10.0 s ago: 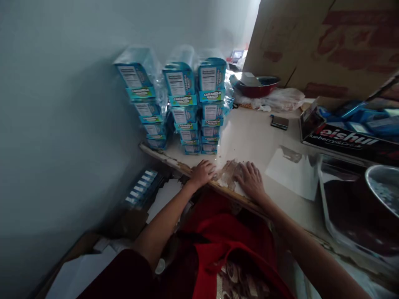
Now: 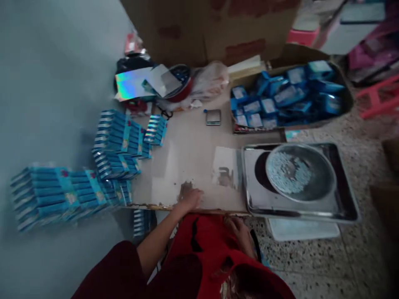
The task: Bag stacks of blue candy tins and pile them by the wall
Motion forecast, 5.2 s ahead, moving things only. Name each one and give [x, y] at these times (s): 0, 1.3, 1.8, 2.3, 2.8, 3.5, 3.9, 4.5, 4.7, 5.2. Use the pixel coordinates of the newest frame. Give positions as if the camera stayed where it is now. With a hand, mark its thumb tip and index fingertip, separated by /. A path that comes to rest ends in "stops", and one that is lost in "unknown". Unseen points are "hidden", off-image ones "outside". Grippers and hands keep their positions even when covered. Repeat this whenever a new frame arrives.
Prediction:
blue box of candy tins: [156, 130] [156, 145] [170, 165] [182, 183] [180, 191] [181, 207] [182, 218] stops
clear plastic bag: hidden hidden hidden [219, 165] [221, 169] [220, 171] [219, 171] [187, 163] [183, 164] [185, 170]
left hand: [200, 200]/[202, 194] [173, 160]/[167, 161] unknown
right hand: [226, 214]/[222, 212] [202, 170]/[203, 164] [202, 171]/[202, 165] [220, 189]/[216, 178] [223, 190]/[220, 179] [215, 185]/[225, 191] [217, 183]/[225, 190] [187, 178]/[191, 176] [184, 178]/[187, 176] [185, 181]/[189, 176]

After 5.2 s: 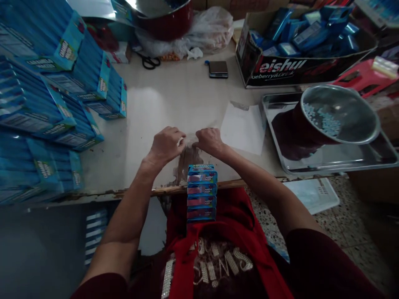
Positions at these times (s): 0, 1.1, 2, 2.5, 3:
blue box of candy tins: [202, 193] [202, 193] [202, 193] [199, 193] [206, 203]
clear plastic bag: [192, 129] [197, 140] [197, 131] [199, 137] [209, 147]
left hand: [182, 140]/[185, 138] [187, 164]/[187, 166] [183, 183]/[184, 184] [185, 183]/[182, 188] [198, 192]/[192, 198]
right hand: [193, 143]/[198, 138] [218, 165]/[219, 170] [222, 182]/[219, 185] [216, 191]/[211, 187] [223, 198]/[219, 194]

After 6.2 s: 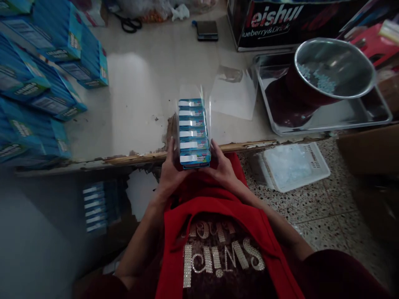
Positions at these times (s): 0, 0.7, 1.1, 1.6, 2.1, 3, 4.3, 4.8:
blue box of candy tins: [193, 133] [197, 130] [197, 126] [196, 122] [199, 127] [199, 129] [187, 31] [187, 31]
clear plastic bag: [193, 125] [197, 130] [198, 132] [198, 129] [200, 134] [200, 134] [187, 32] [187, 32]
left hand: [199, 167]/[173, 137] [195, 161]/[183, 148] unknown
right hand: [199, 169]/[211, 137] [209, 159]/[210, 150] [228, 144]/[221, 129] [209, 130]/[212, 117] [205, 77]/[205, 91] [221, 113]/[214, 111] unknown

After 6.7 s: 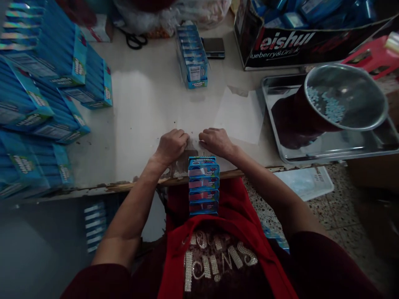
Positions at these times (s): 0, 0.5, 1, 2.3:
clear plastic bag: [190, 141] [196, 134] [191, 126] [187, 137]
left hand: [183, 140]/[184, 144] [186, 151]/[184, 157] [181, 161]/[181, 164] [184, 181]/[182, 188]
right hand: [203, 140]/[203, 141] [217, 152]/[217, 156] [219, 158]/[216, 162] [220, 186]/[216, 188]

